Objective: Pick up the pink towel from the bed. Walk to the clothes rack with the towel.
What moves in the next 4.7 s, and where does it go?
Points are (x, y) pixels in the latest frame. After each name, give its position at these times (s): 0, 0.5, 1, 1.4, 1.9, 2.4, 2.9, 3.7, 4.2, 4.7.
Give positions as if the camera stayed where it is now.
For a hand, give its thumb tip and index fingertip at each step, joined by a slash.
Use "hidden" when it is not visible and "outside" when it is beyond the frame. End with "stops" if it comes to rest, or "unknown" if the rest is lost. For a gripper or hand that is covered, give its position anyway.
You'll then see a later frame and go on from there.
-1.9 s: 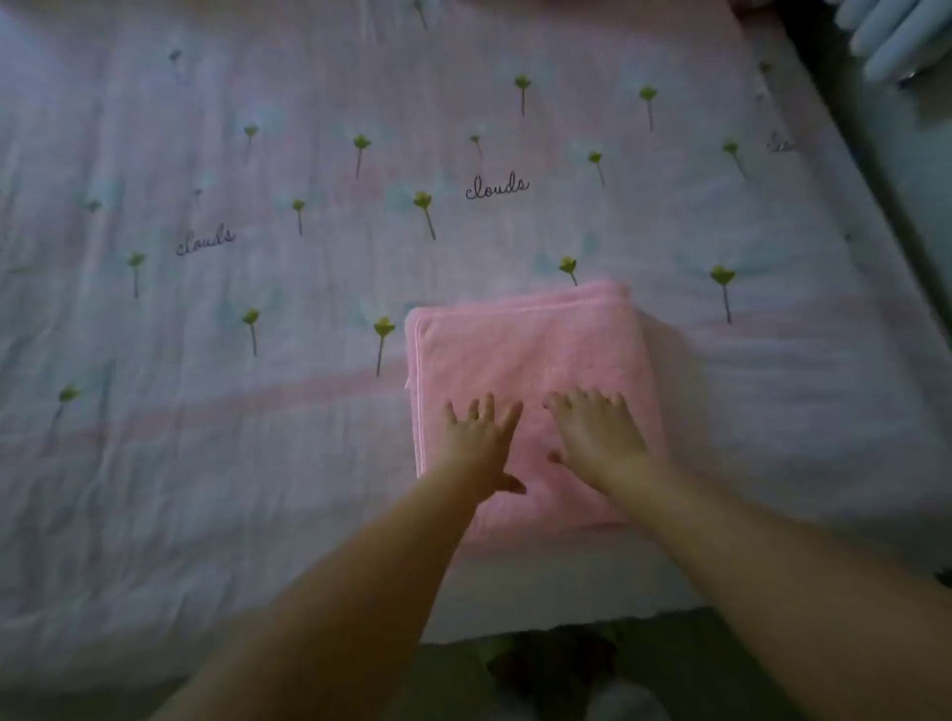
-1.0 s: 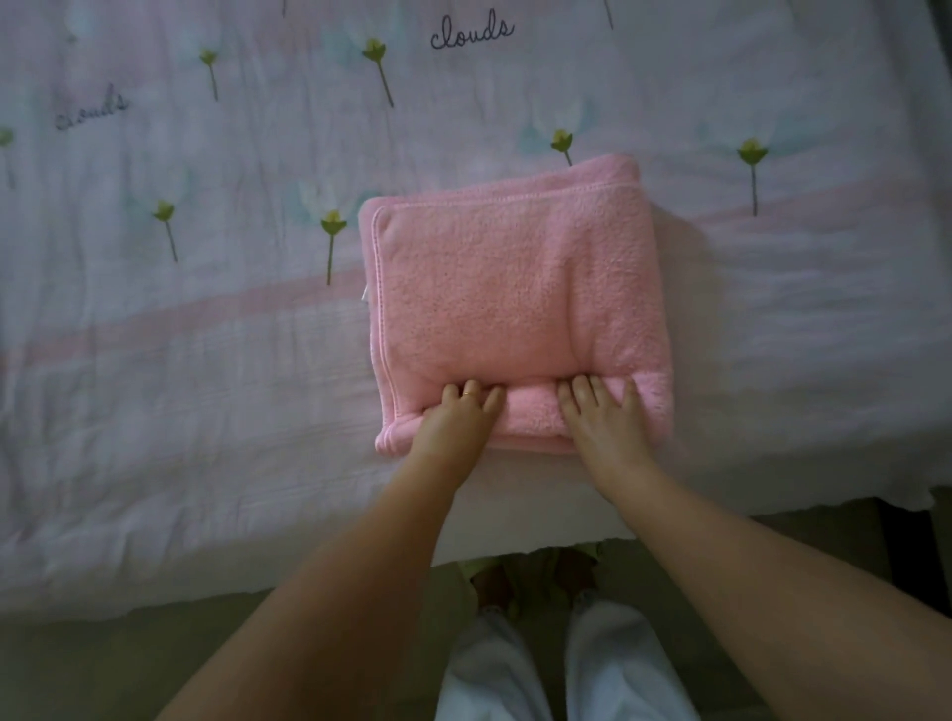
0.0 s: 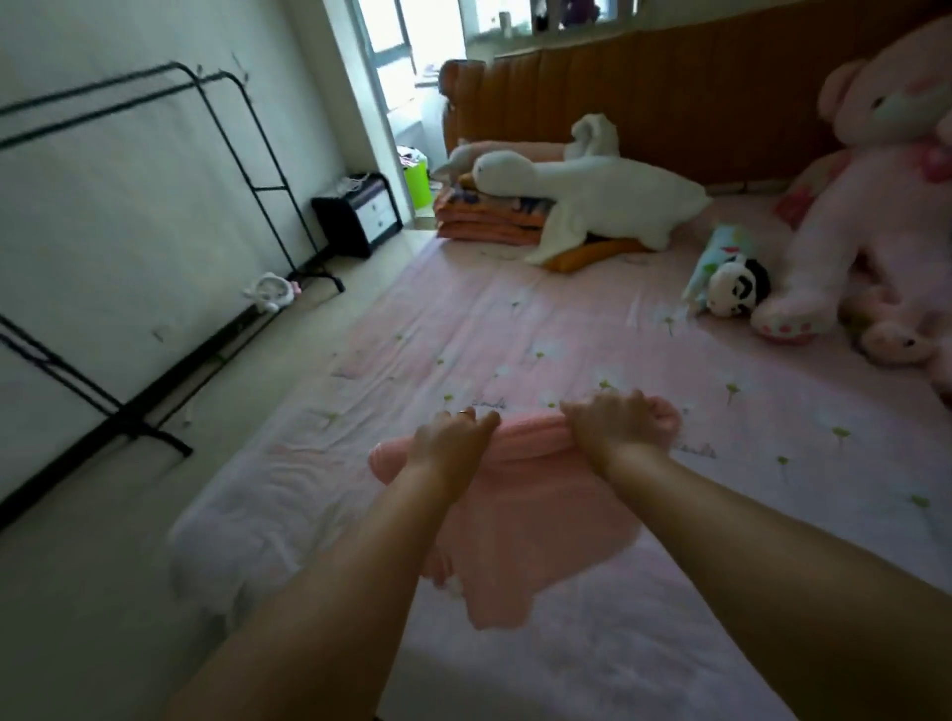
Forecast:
pink towel: (528, 505) (186, 438) outside outside outside outside outside (114, 198) (158, 167) (177, 152)
left hand: (466, 445)/(490, 415) (89, 405)/(110, 371) outside outside outside outside outside (105, 163)/(110, 170) (142, 123)/(152, 143) (148, 121)/(151, 136)
right hand: (578, 411)/(577, 428) (214, 332)/(216, 339) outside outside outside outside outside/(5, 201) (101, 144)/(123, 172) (147, 139)/(153, 144) (163, 125)/(166, 131)

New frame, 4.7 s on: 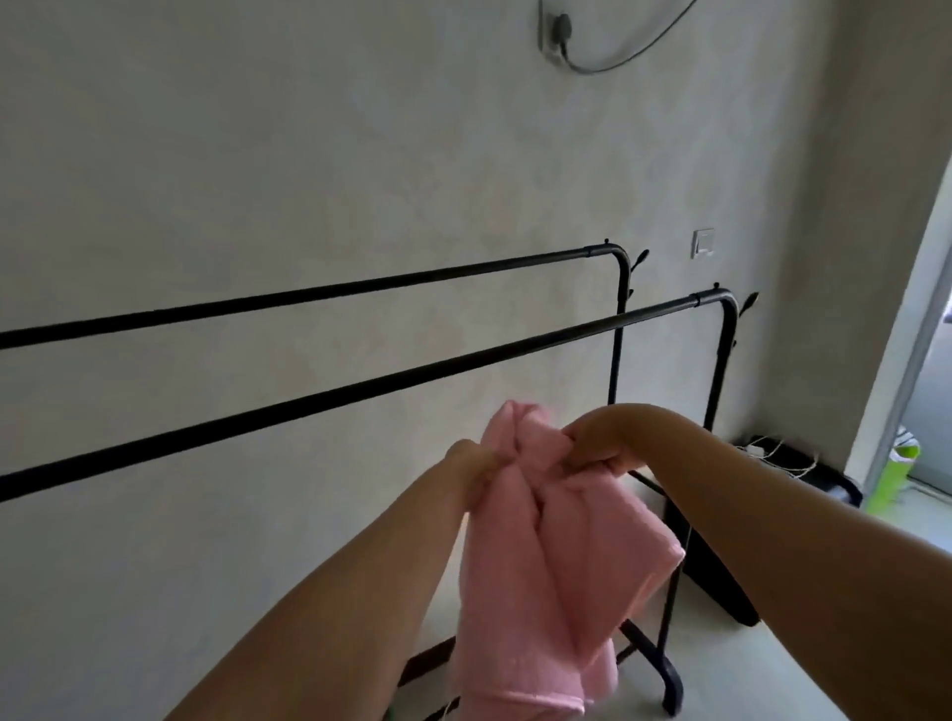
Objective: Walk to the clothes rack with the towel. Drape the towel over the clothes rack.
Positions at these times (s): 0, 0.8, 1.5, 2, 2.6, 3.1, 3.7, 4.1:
pink towel: (550, 565) (505, 465) (441, 561) (371, 556) (333, 533) (406, 509) (417, 503) (396, 456)
left hand: (518, 440)/(501, 467) (430, 441)/(386, 423) (374, 352)/(380, 392) (281, 354)/(303, 340) (207, 333)/(232, 316) (231, 442)/(285, 329) (298, 398)/(347, 356) (259, 381)/(280, 320)
right hand: (554, 477)/(549, 470) (525, 266)/(529, 274) (393, 362)/(388, 344) (372, 444)/(404, 344) (392, 391)/(400, 403) (414, 329)/(404, 327) (426, 295)/(399, 275) (354, 311)/(327, 250)

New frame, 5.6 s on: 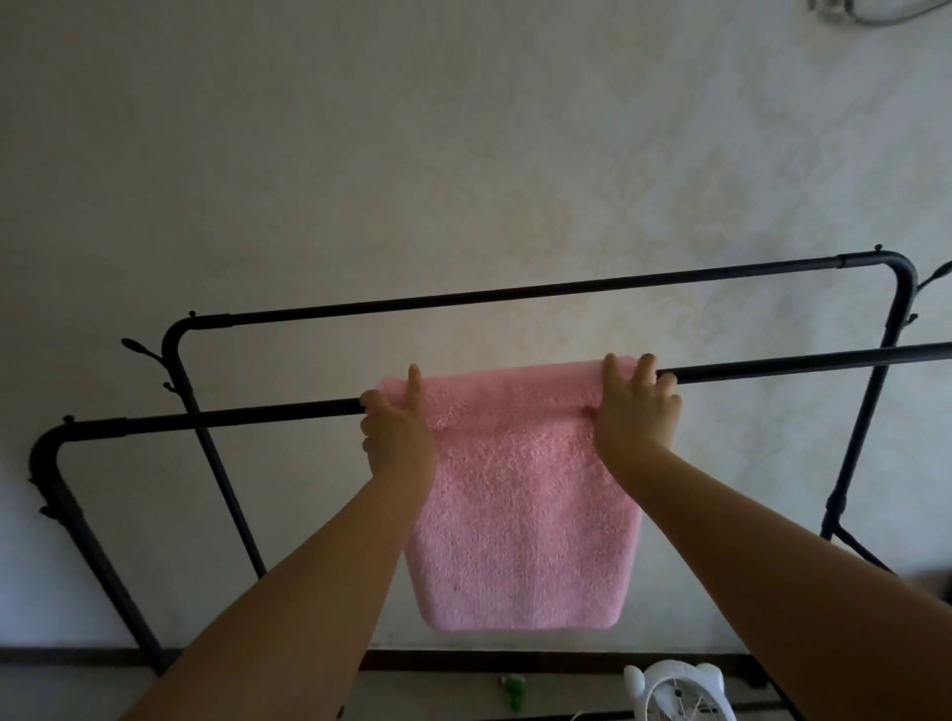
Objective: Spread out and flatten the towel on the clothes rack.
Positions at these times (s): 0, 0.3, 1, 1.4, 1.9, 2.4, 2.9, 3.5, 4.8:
pink towel: (524, 491) (519, 501) (519, 493) (521, 476) (536, 484) (534, 475) (517, 492) (476, 488) (405, 483)
left hand: (431, 405)/(404, 376) (406, 427)/(400, 377) (406, 362)/(411, 356) (446, 366)/(461, 369) (598, 386)/(588, 388) (594, 386)/(594, 380) (503, 368)/(514, 366) (448, 397)/(438, 371) (246, 386)/(260, 385)
right hand: (590, 398)/(617, 357) (619, 405)/(623, 354) (618, 330)/(612, 318) (613, 352)/(624, 354) (647, 366)/(641, 350) (614, 352)/(613, 342) (597, 385)/(585, 365) (474, 394)/(454, 375) (303, 399)/(305, 390)

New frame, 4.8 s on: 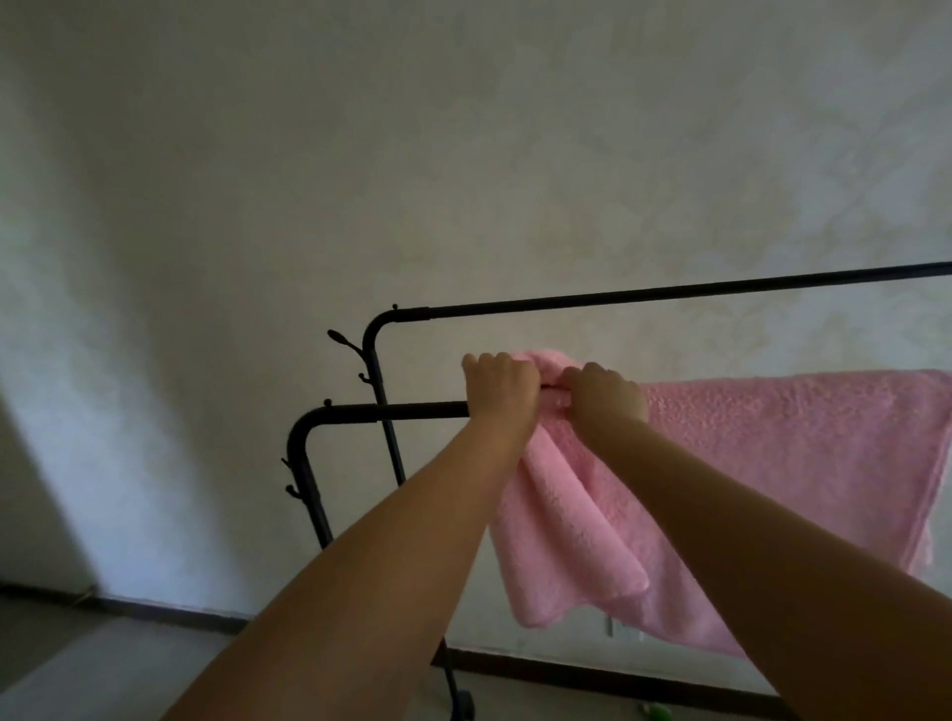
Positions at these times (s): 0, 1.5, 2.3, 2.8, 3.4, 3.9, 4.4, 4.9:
pink towel: (714, 491) (589, 499) (622, 507) (655, 492) (633, 486) (604, 488) (625, 496) (664, 503)
left hand: (517, 376)/(523, 376) (462, 412)/(474, 395) (816, 403)/(830, 398) outside/(936, 381) (818, 357)/(821, 357) (753, 358)/(755, 353) (729, 368)/(720, 357) (665, 400)/(652, 390)
right hand: (575, 392)/(568, 384) (553, 405)/(539, 386) outside outside (853, 386)/(840, 367) (862, 371)/(832, 376) (821, 382)/(789, 372) (786, 386)/(765, 377)

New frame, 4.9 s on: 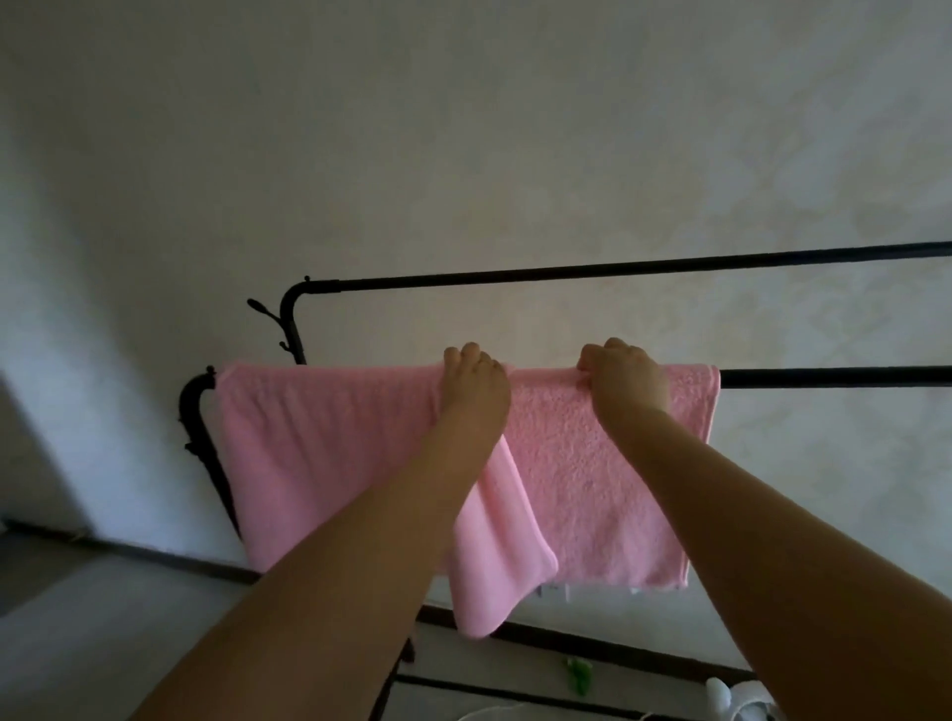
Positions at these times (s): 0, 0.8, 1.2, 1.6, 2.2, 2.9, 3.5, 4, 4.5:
pink towel: (476, 476) (406, 467) (405, 464) (462, 471) (482, 470) (511, 473) (445, 461) (370, 463) (386, 456)
left hand: (491, 380)/(489, 370) (401, 377)/(420, 370) (394, 379)/(411, 368) (370, 377)/(398, 367) (378, 378)/(387, 366) (355, 380)/(370, 371) (296, 359)/(324, 352) (272, 358)/(287, 360) (261, 340)/(277, 341)
right hand: (598, 371)/(584, 362) (419, 380)/(427, 375) (433, 364)/(444, 364) (558, 356)/(580, 359) (420, 368)/(430, 364) (477, 351)/(480, 338) (435, 353)/(444, 356) (301, 380)/(314, 364) (358, 351)/(369, 352)

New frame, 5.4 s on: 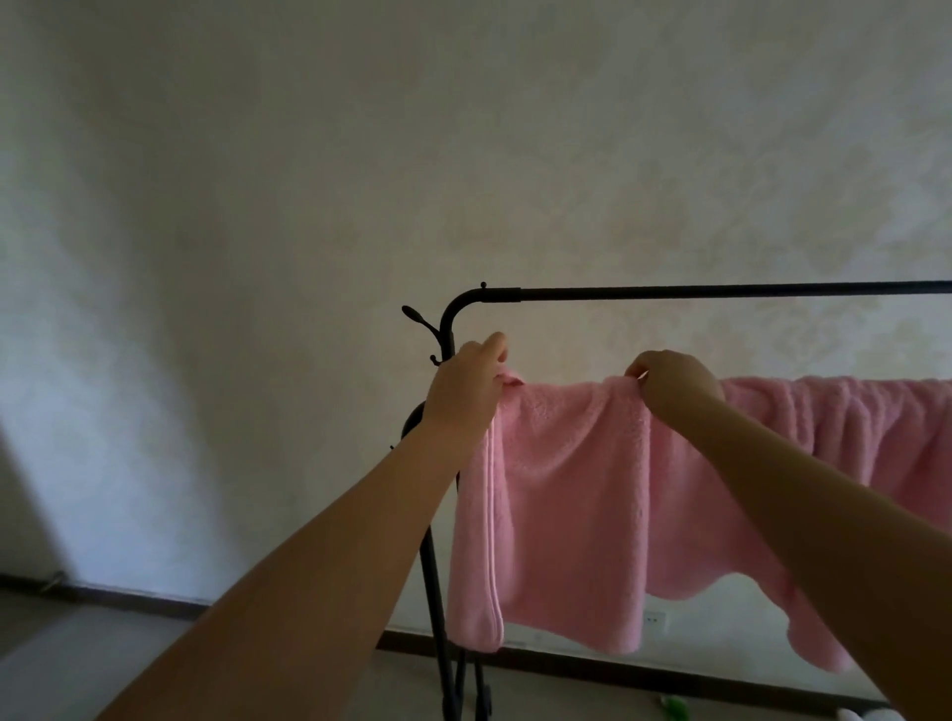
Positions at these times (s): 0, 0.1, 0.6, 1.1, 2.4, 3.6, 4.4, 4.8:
pink towel: (714, 498) (713, 496) (705, 494) (697, 497) (810, 501) (871, 497) (906, 500) outside
left hand: (497, 365)/(496, 360) (498, 379)/(499, 375) (423, 381)/(427, 376) (446, 373)/(461, 356) (564, 390)/(548, 383) (845, 405)/(860, 407) (918, 411)/(902, 388) outside/(920, 377)
right hand: (658, 375)/(630, 375) (657, 377)/(631, 377) (666, 387)/(650, 386) (672, 378)/(653, 382) (833, 379)/(817, 379) outside outside outside

